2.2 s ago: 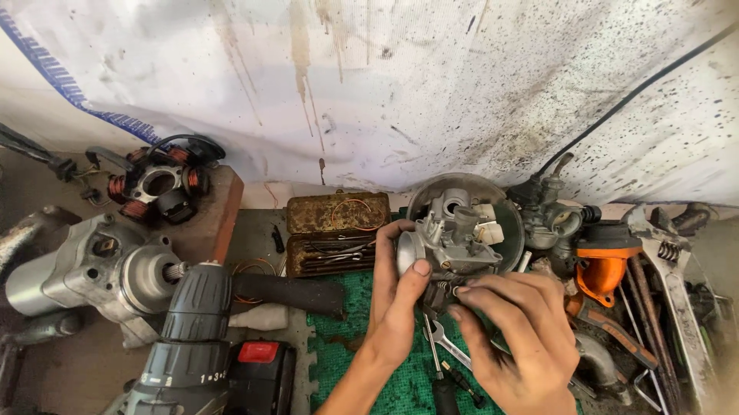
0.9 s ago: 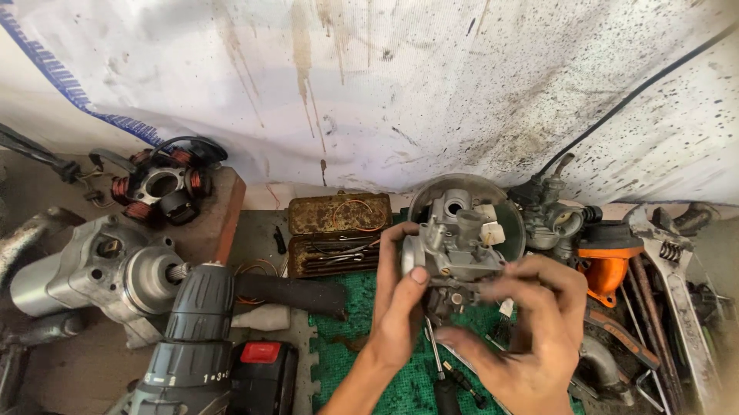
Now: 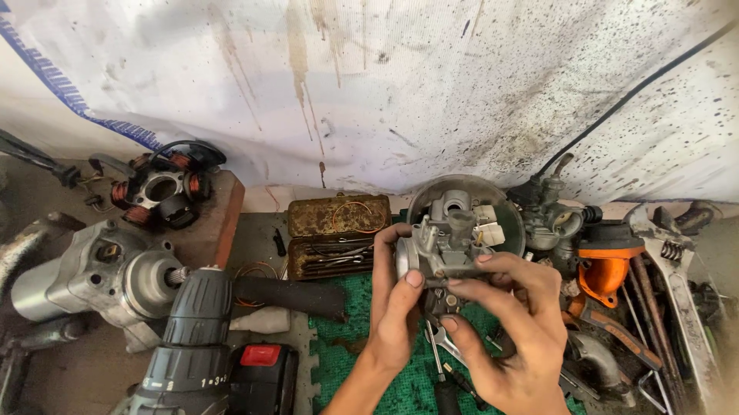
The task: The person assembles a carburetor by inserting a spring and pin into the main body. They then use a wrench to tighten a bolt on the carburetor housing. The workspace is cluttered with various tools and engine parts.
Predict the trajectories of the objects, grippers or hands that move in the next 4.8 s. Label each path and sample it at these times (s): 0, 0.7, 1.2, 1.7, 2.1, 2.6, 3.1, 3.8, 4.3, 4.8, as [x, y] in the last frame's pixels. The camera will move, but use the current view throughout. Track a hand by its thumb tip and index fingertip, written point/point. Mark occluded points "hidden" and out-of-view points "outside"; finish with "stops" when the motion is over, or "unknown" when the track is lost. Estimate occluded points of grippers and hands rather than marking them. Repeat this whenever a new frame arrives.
silver carburetor body: [446, 258] [443, 258] [445, 263] [462, 287] [456, 300] [450, 292] [454, 306] [448, 294] stops
left hand: [415, 277]/[412, 230] [428, 284]/[403, 233] [419, 274]/[410, 228] [496, 336]/[433, 254] [481, 332]/[446, 255] [473, 329]/[447, 259] [475, 339]/[454, 262] [466, 330]/[447, 258] [453, 323]/[452, 258] [413, 283]/[421, 250]
right hand: [443, 313]/[469, 283] [450, 304]/[479, 306] [470, 310]/[475, 283] [528, 298]/[509, 283] [498, 314]/[507, 289] [491, 316]/[516, 299] [514, 327]/[505, 314] [513, 307]/[515, 300] [510, 314]/[502, 325] [481, 323]/[503, 300]

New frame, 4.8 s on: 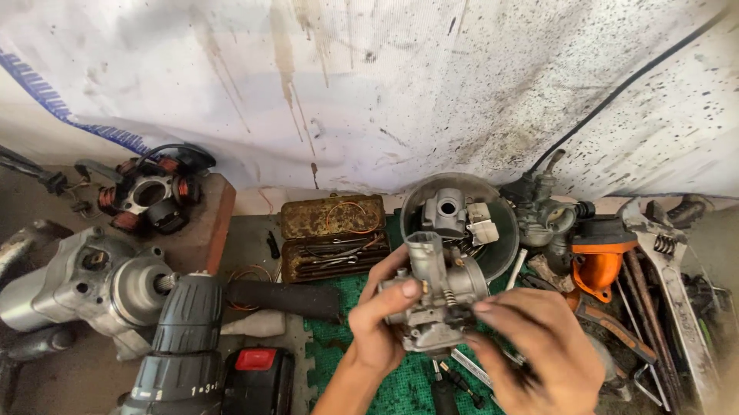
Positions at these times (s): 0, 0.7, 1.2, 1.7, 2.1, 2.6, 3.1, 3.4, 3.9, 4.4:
silver carburetor body: [435, 295] [443, 288] [438, 289] [450, 293] [458, 300] [477, 330] [415, 278] [452, 327] [484, 350] [471, 344]
left hand: [405, 283]/[414, 250] [409, 300]/[428, 238] [382, 254]/[407, 247] [429, 304]/[448, 255] [475, 346]/[453, 264] [470, 368]/[455, 303] [387, 267]/[400, 235] [420, 277]/[469, 293] [538, 401]/[461, 294] [517, 389]/[448, 298]
right hand: [474, 322]/[495, 300] [496, 317]/[508, 304] [475, 314]/[498, 298] [483, 331]/[503, 315] [518, 316]/[533, 295] [517, 296]/[493, 269] [522, 321]/[530, 294] [494, 347]/[505, 312] [528, 348]/[539, 322] [529, 332]/[517, 312]

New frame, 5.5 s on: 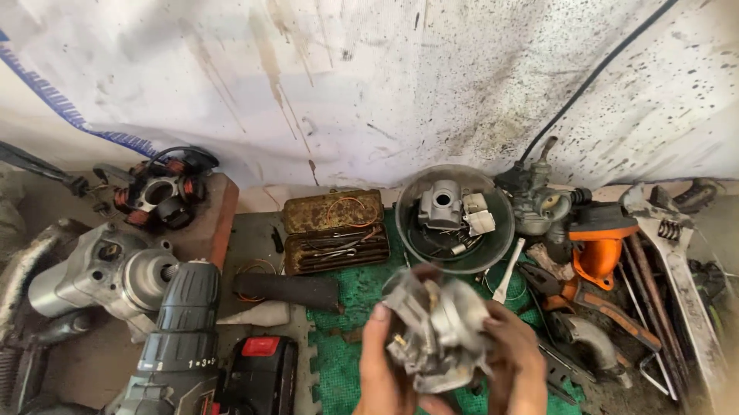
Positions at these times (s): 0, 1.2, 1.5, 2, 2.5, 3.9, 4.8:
silver carburetor body: [436, 330] [531, 302] [502, 298] [414, 298] [408, 332] outside [724, 258]
left hand: [381, 303]/[430, 272] [503, 323]/[491, 291] [490, 331]/[468, 292] [349, 319]/[341, 298] [348, 304]/[347, 294] [669, 301]/[670, 270] [435, 256]/[430, 252]
right hand: [425, 392]/[490, 313] [560, 330]/[575, 273] [550, 319]/[539, 277] [419, 340]/[441, 242] [412, 379]/[432, 278] [704, 288]/outside [532, 261]/[544, 236]

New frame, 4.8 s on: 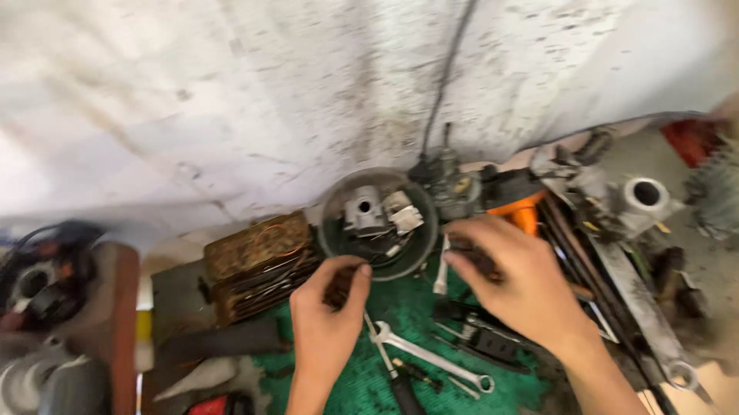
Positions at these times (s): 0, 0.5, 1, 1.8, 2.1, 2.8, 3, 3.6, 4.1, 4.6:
silver carburetor float bowl: [364, 212] [371, 208] [423, 244] [407, 300] [389, 308] [397, 327] [404, 329] [416, 367] [418, 375] [416, 374]
left hand: [364, 269]/[360, 266] [334, 288]/[333, 284] [389, 309]/[327, 237] [376, 344]/[311, 283] [365, 335]/[307, 305] [384, 376]/[371, 369] [386, 372]/[374, 360] [400, 410]/[360, 335] [375, 387]/[372, 364] [381, 379]/[394, 357]
right hand: [453, 252]/[458, 224] [370, 240]/[344, 178] [451, 220]/[401, 212] [433, 323]/[429, 287] [418, 303]/[413, 289] [409, 323]/[422, 308] [441, 331]/[447, 330] [469, 313]/[469, 304] [451, 373]/[431, 334] [437, 406]/[426, 372]

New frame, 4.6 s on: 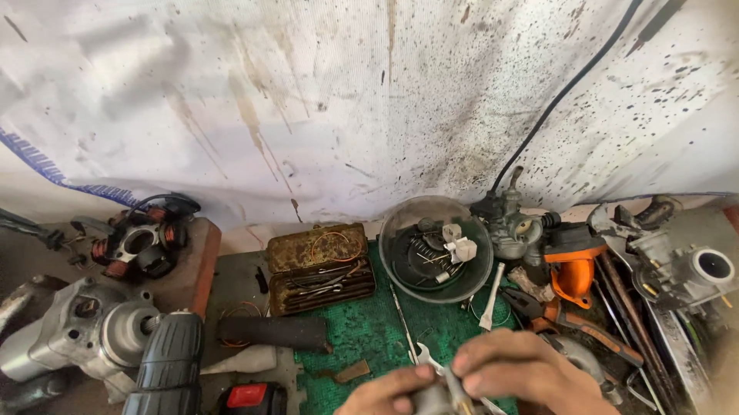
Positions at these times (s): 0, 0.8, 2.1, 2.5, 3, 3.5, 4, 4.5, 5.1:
silver carburetor float bowl: [441, 399] [450, 389] [448, 369] [434, 361] [440, 327] [450, 343] [443, 323] [457, 343] [475, 331]
left hand: [406, 395]/[421, 377] [409, 389]/[415, 357] [465, 394]/[412, 334] [448, 395]/[400, 316] [447, 369]/[414, 279] [465, 393]/[422, 294] [458, 368]/[409, 285] [473, 385]/[429, 294] outside/[449, 285]
right hand: outside/[476, 384] [490, 359]/[476, 341] [479, 374]/[459, 309] [528, 351]/[512, 342] [478, 376]/[487, 324] [480, 374]/[493, 355] [475, 375]/[484, 337] [497, 370]/[500, 310] [510, 349]/[514, 295]

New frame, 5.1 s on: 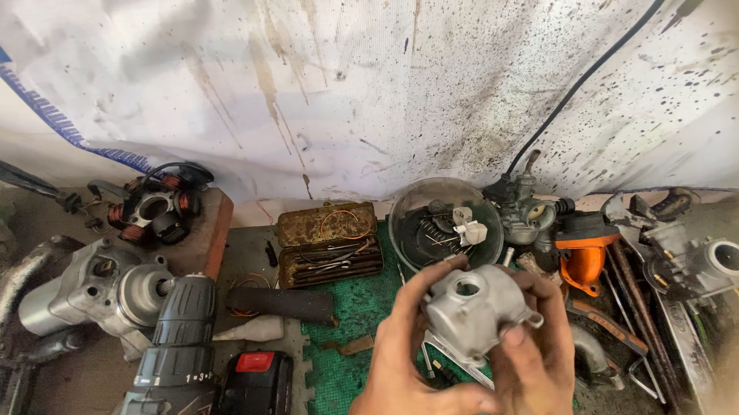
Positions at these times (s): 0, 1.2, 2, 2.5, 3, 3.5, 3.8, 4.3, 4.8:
silver carburetor float bowl: [478, 309] [318, 315] [350, 308] [402, 301] [396, 316] [424, 267] [385, 278] [358, 288] [365, 297]
small dark scouring pad: hidden hidden hidden hidden hidden hidden [490, 309] [436, 332] [403, 330]
left hand: [497, 397]/[453, 262] [354, 339]/[306, 280] [330, 309]/[353, 286] [382, 301]/[403, 270] [406, 332]/[392, 290] [409, 280]/[424, 223] [369, 282]/[394, 225] [339, 264]/[371, 244] [352, 273]/[383, 254]
right hand: [512, 327]/[517, 276] [486, 302]/[485, 283] [496, 316]/[494, 301] [524, 317]/[525, 301] [580, 321]/[587, 312] [511, 313]/[483, 290] [495, 321]/[484, 299] [441, 333]/[437, 299] [416, 336]/[417, 321]

